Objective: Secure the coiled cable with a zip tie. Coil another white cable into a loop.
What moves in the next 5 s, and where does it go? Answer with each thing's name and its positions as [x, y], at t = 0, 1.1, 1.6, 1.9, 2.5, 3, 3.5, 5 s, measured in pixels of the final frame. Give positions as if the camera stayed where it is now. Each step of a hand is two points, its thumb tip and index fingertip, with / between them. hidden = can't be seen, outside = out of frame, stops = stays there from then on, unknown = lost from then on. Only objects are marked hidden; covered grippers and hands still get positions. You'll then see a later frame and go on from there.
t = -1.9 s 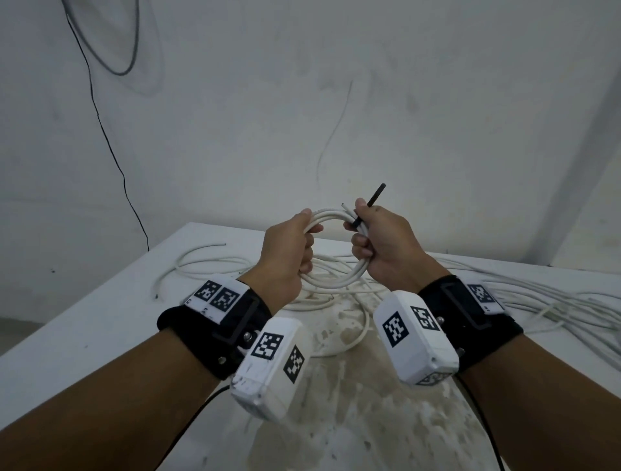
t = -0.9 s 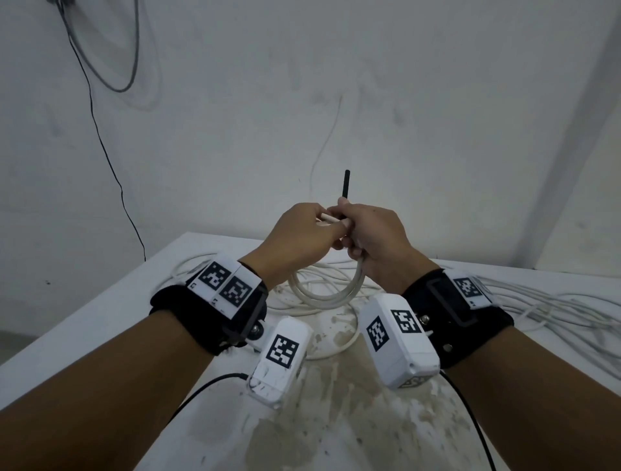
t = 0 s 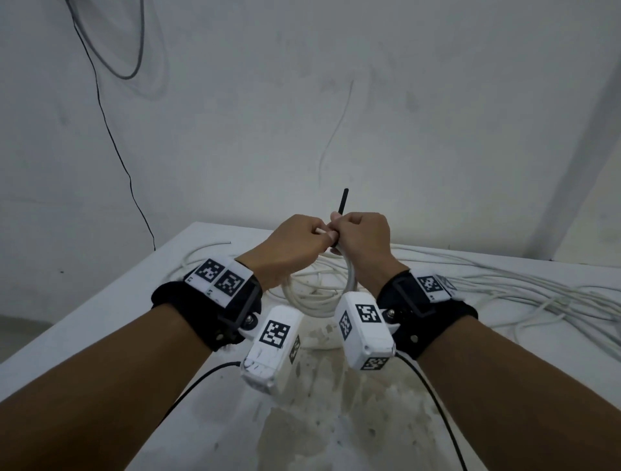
white cable coil with black zip tie: [319, 276] [232, 217] [209, 230] [211, 231] stops
long white cable: [320, 289] [320, 289] [320, 289] [320, 289] [320, 289] [372, 292] [379, 291] [370, 281]
left hand: [334, 232]/[331, 246] [205, 252]/[204, 257] [217, 275]/[206, 270] [220, 274]/[212, 271] [221, 254]/[213, 257] [348, 263]/[344, 269] [375, 290]/[368, 275] [380, 303]/[377, 305]
right hand: [333, 221]/[326, 234] [251, 212]/[253, 217] [221, 232]/[229, 236] unknown

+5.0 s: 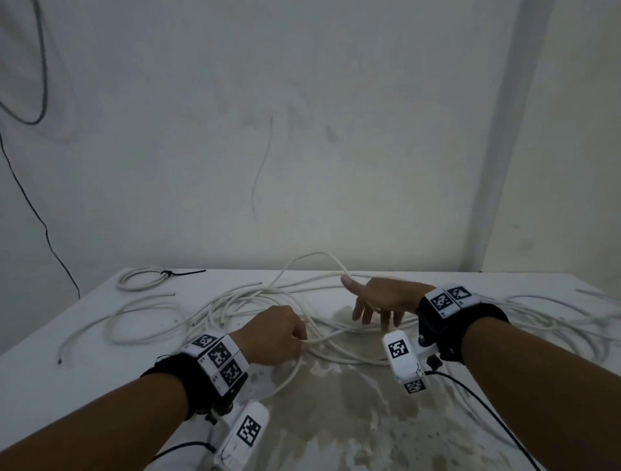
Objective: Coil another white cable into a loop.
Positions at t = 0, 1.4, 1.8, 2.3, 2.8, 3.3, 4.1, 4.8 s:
long white cable: [315, 311] [303, 219] [347, 285] [314, 388] [314, 319] [384, 372] [378, 325] [395, 315]
left hand: [308, 341]/[307, 343] [306, 257]/[316, 274] [236, 228]/[252, 221] [233, 245]/[244, 261] [229, 86]/[256, 113] [335, 238]/[317, 227] [353, 322]/[355, 339] [327, 244]/[317, 181]
right hand: [343, 276]/[361, 317] [403, 152]/[417, 185] [408, 282]/[421, 286] [486, 275]/[477, 281] [437, 272]/[429, 269] [426, 279]/[424, 279] [413, 274]/[407, 273] [449, 257]/[434, 275]

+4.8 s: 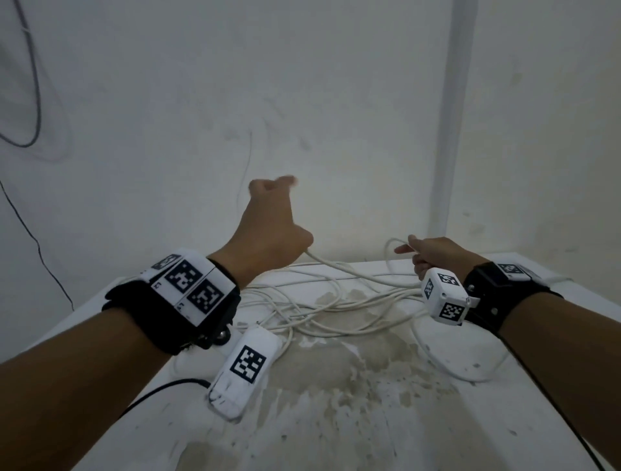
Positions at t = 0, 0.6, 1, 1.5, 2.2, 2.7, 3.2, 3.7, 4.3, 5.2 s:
long white cable: [359, 277] [322, 308] [261, 307] [262, 244] [309, 314] [281, 306] [270, 281] [269, 265] [266, 260] [269, 267]
left hand: [305, 229]/[294, 181] [247, 269]/[251, 262] [259, 265]/[280, 240] [197, 249]/[220, 204] [229, 293]/[240, 298] [270, 253]/[275, 268] [268, 235]/[280, 238] [257, 228]/[271, 230] [249, 209]/[260, 219] [261, 217]/[266, 232]
right hand: [407, 239]/[396, 255] [377, 255]/[366, 261] [275, 244]/[277, 270] [317, 184]/[316, 182] [358, 263]/[362, 269] [291, 246]/[288, 267] [281, 229]/[273, 239] [282, 220]/[281, 233] [294, 215]/[287, 226] [266, 229]/[271, 251]

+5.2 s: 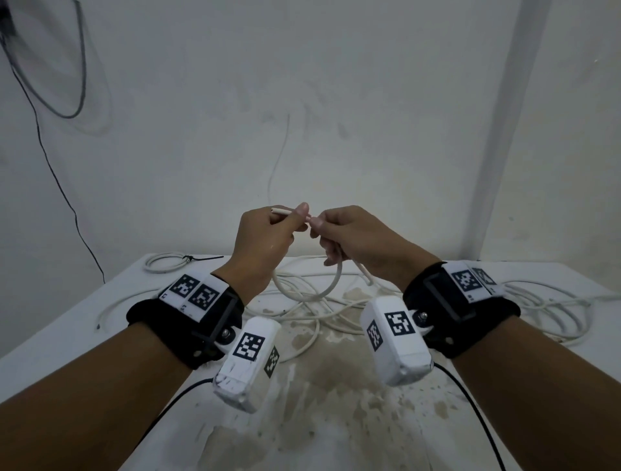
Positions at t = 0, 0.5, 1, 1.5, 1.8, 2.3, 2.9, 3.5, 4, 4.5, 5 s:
long white cable: [308, 257] [315, 259] [313, 257] [345, 200] [366, 198] [413, 210] [340, 223] [324, 234] [322, 238] [314, 234] [317, 224]
left hand: [304, 204]/[307, 220] [306, 205]/[308, 222] [309, 205]/[314, 221] [331, 246]/[335, 287] [335, 237]/[346, 228] [360, 202]/[373, 207] [314, 196]/[330, 202] [312, 194]/[322, 203] [345, 181]/[351, 209] [330, 175]/[333, 197] [319, 161]/[331, 183]
right hand: [308, 217]/[311, 240] [319, 211]/[316, 235] [322, 214]/[313, 237] [382, 168]/[374, 188] [410, 171]/[398, 190] [463, 188]/[449, 205] [375, 200]/[370, 220] [355, 203]/[353, 225] [341, 200]/[347, 227] [351, 190]/[346, 202] [345, 199]/[328, 218]

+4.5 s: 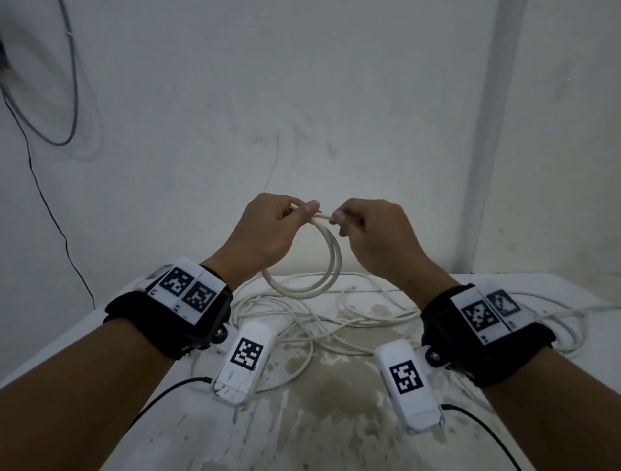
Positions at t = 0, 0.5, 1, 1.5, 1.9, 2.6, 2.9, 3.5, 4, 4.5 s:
long white cable: [303, 256] [305, 246] [315, 250] [352, 223] [375, 233] [390, 220] [390, 209] [355, 214] [337, 234] [362, 219]
left hand: [316, 198]/[320, 219] [305, 184]/[317, 205] [315, 191]/[308, 211] [363, 263]/[388, 316] [351, 281]/[363, 273] [319, 249]/[329, 238] [300, 211]/[320, 209] [311, 175]/[329, 196] [323, 185]/[335, 203] [332, 235]/[316, 253]
right hand: [338, 211]/[334, 223] [331, 220]/[316, 239] [337, 204]/[344, 234] [390, 194]/[384, 224] [414, 205]/[409, 234] [433, 192]/[427, 223] [438, 179]/[432, 209] [406, 187]/[397, 216] [384, 205]/[379, 234] [406, 196]/[392, 220]

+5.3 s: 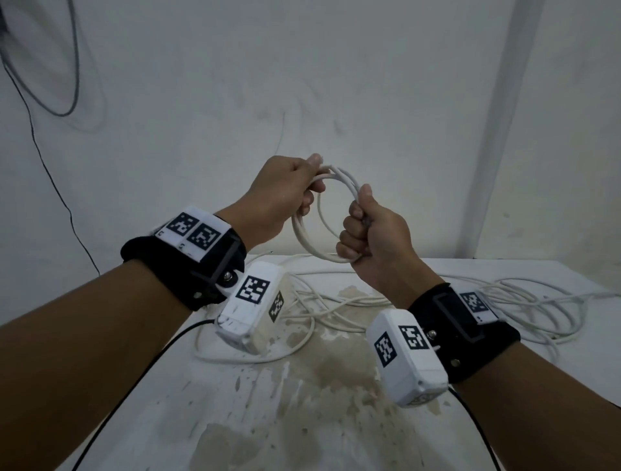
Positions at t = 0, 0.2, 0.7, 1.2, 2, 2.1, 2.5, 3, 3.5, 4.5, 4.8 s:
long white cable: [329, 215] [325, 214] [321, 218] [310, 221] [315, 215] [316, 216] [353, 172] [374, 177] [362, 196] [313, 230] [312, 224]
left hand: [313, 159]/[328, 180] [312, 169]/[327, 184] [340, 161]/[328, 196] [329, 160]/[324, 189] [317, 144]/[311, 184] [316, 145]/[307, 186] [323, 189]/[321, 225] [332, 220]/[343, 215] [311, 179]/[326, 193] [327, 176]/[322, 203] [307, 157]/[318, 183]
right hand: [364, 185]/[362, 218] [365, 181]/[362, 214] [354, 184]/[354, 217] [370, 172]/[364, 180] [341, 189]/[323, 201] [340, 176]/[330, 200] [397, 142]/[386, 168] [422, 144]/[407, 171] [409, 166]/[396, 190] [344, 189]/[343, 220] [371, 176]/[329, 204]

